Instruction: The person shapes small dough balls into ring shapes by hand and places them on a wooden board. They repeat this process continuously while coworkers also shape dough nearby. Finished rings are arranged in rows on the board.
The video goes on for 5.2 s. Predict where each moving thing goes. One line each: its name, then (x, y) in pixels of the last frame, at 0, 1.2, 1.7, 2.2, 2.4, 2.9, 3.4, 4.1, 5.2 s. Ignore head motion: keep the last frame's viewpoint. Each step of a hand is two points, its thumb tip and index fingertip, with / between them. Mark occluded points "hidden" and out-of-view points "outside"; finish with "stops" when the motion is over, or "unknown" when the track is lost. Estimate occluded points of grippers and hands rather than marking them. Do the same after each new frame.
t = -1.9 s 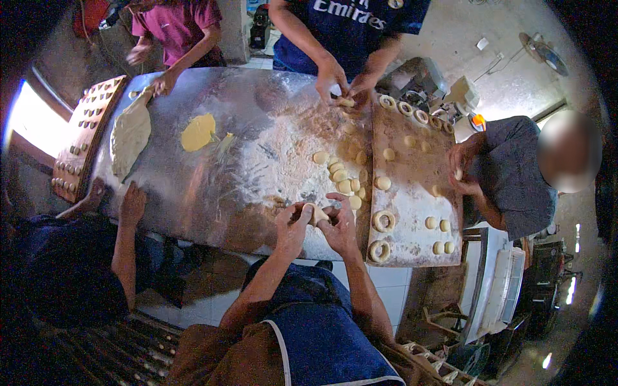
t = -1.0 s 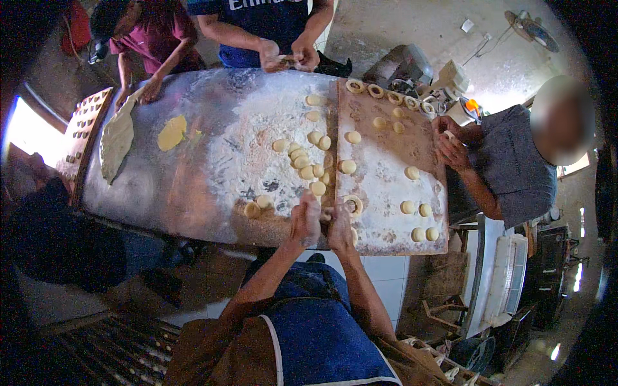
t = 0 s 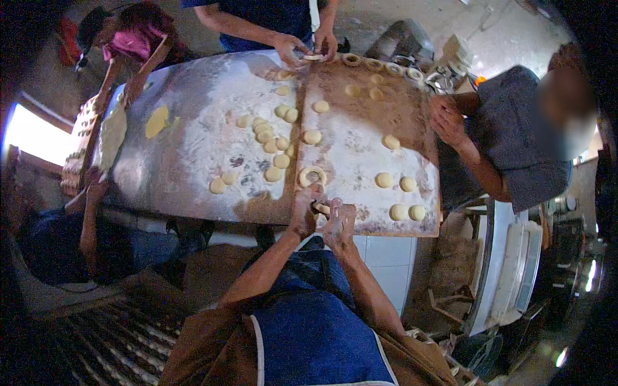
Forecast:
dough piece shaped into a ring: (323, 207) (336, 215) stops
dough piece shaped into a ring: (398, 212) (391, 212) (266, 181) (243, 187) (242, 190) (251, 198) (265, 197) (311, 211) (376, 219)
left hand: (315, 197)/(320, 191) (275, 195)/(272, 187) (223, 196)/(221, 193) (240, 188)/(242, 182) (238, 189)/(243, 180) (237, 189)/(239, 179) (249, 176)/(262, 182) (295, 188)/(303, 194) (368, 201)/(366, 197)
right hand: (336, 198)/(326, 212) (384, 216)/(390, 207) (267, 183)/(270, 170) (248, 192)/(261, 172) (239, 199)/(251, 173) (275, 181)/(252, 200) (283, 185)/(276, 197) (316, 202)/(306, 216) (376, 223)/(388, 219)

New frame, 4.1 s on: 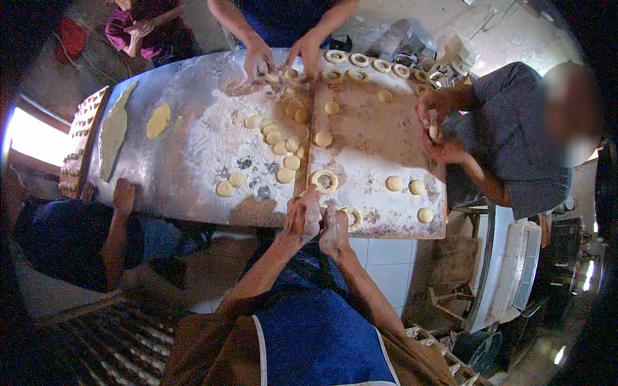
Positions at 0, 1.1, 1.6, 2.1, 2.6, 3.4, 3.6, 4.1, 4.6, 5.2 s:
dough piece shaped into a ring: (322, 214) (386, 221) stops
dough piece shaped into a ring: (425, 215) (425, 215) (425, 214) (399, 215) (276, 170) (257, 192) (272, 189) (288, 194) (329, 210) (351, 216)
dough piece shaped into a ring: (394, 183) (394, 183) (394, 183) (320, 183) (235, 182) (236, 191) stops
left hand: (305, 191)/(313, 197) (377, 203)/(375, 199) (386, 209)/(380, 198) (320, 191)/(317, 178) (251, 186)/(246, 179) (258, 198)/(253, 179) (255, 186)/(253, 169) (272, 175)/(281, 175) (319, 185)/(323, 195) (340, 194)/(344, 197)
right hand: (326, 205)/(315, 219) (385, 226)/(397, 221) (420, 218)/(430, 208) (389, 219)/(395, 206) (276, 177)/(284, 168) (280, 172)/(273, 173) (301, 174)/(281, 179) (302, 184)/(297, 198) (337, 200)/(328, 211) (356, 217)/(349, 219)

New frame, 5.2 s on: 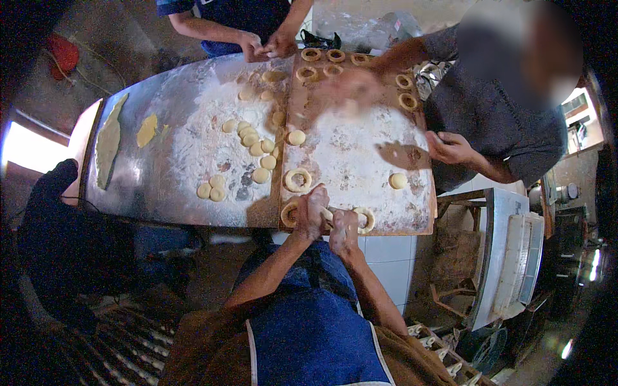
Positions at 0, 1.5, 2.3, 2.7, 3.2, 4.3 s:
dough piece shaped into a ring: (327, 214) (325, 182) stops
dough piece shaped into a ring: (217, 194) (228, 190) (219, 199) (243, 200) (280, 194) (344, 224)
left hand: (316, 192)/(321, 195) (221, 190)/(220, 187) (215, 199)/(219, 186) (229, 189)/(225, 181) (264, 170)/(276, 179) (336, 203)/(343, 204)
right hand: (332, 215)/(329, 217) (233, 199)/(237, 189) (214, 198)/(221, 181) (260, 178)/(250, 194) (297, 178)/(285, 189) (355, 220)/(345, 227)

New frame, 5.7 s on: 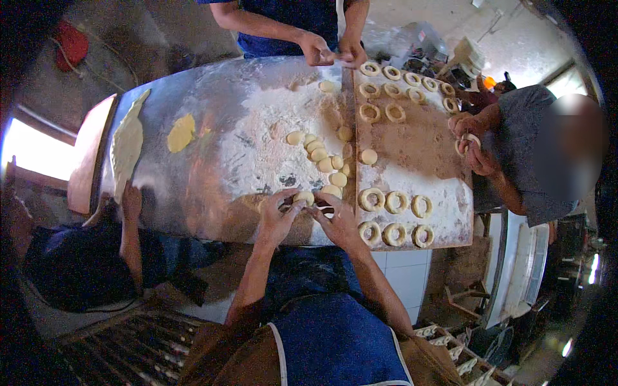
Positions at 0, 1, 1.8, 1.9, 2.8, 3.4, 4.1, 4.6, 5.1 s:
dough piece shaped into a ring: (303, 199) (319, 209) (365, 221) (380, 228) (435, 248) (440, 250) (446, 235) stops
dough piece shaped into a ring: (264, 206) (264, 206) (264, 206) (264, 206) (264, 206) (264, 206) (264, 206) (297, 209) (296, 217)
left hand: (301, 203)/(295, 191) (299, 200)/(289, 184) (351, 195)/(363, 200) (370, 202)/(368, 204) (433, 233)/(428, 236) (440, 231)/(435, 234) (267, 217)/(258, 212) (290, 216)/(289, 205) (290, 214)/(293, 207)
right hand: (313, 210)/(317, 195) (345, 191)/(323, 202) (389, 212)/(373, 226) (398, 216)/(382, 231) (456, 251)/(430, 244) (457, 254)/(440, 252) (425, 252)/(433, 241) (301, 219)/(302, 202) (290, 229)/(292, 196)

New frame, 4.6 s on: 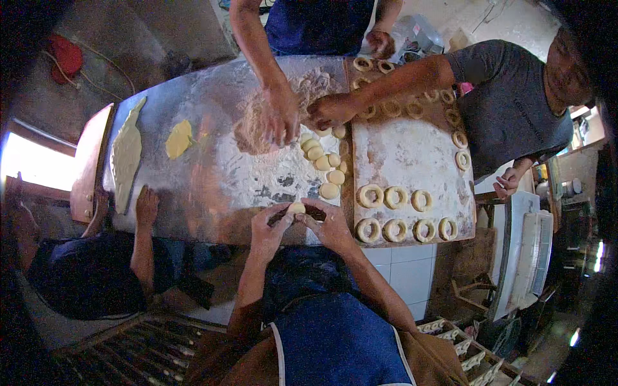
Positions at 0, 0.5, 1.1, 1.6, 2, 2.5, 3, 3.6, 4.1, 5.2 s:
dough piece shaped into a ring: (296, 208) (296, 217) (321, 212) (362, 220) (417, 231) (463, 224) (468, 225) stops
dough piece shaped into a ring: (329, 191) (329, 191) (329, 191) (329, 191) (329, 191) (329, 191) (329, 191) (322, 201) (306, 212) (336, 221)
left hand: (290, 216)/(288, 205) (290, 214)/(293, 207) (308, 198)/(315, 195) (358, 205)/(357, 197) (416, 211)/(416, 212) (466, 208)/(462, 201) (324, 191)/(316, 184) (319, 207)/(318, 197) (305, 214)/(303, 200) (332, 201)/(333, 202)
right hand: (301, 218)/(301, 202) (290, 229)/(291, 196) (336, 193)/(318, 202) (379, 206)/(361, 216) (443, 231)/(421, 231) (465, 230)/(473, 229) (466, 228)/(478, 222) (325, 210)/(328, 197) (308, 211)/(307, 188) (350, 209)/(339, 216)

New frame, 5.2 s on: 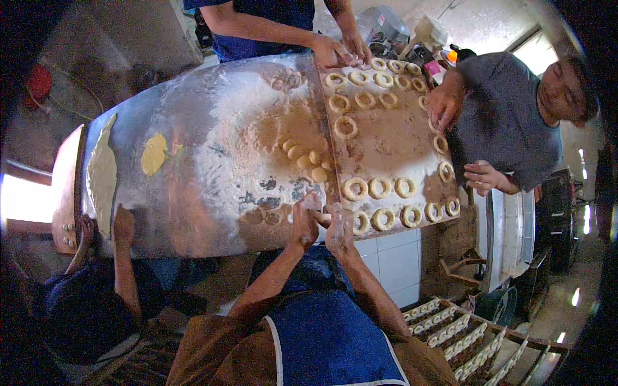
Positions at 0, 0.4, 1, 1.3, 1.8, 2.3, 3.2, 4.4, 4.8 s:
dough piece shaped into a ring: (323, 218) (352, 218) (416, 207) (429, 182) stops
dough piece shaped into a ring: (320, 175) (320, 175) (320, 175) (320, 175) (320, 175) (318, 178) (294, 209) (343, 199) (356, 197)
left hand: (316, 199)/(316, 201) (336, 199)/(343, 193) (421, 194)/(412, 190) (412, 174)/(408, 164) (406, 177)/(405, 166) (323, 182)/(305, 171) (294, 221)/(286, 198) (320, 184)/(330, 182) (346, 186)/(347, 188)
right hand: (334, 205)/(323, 213) (374, 213)/(363, 213) (416, 205)/(407, 205) (434, 183)/(436, 178) (418, 201)/(425, 186) (356, 221)/(357, 206) (297, 201)/(290, 186) (355, 186)/(344, 201) (354, 196)/(352, 200)

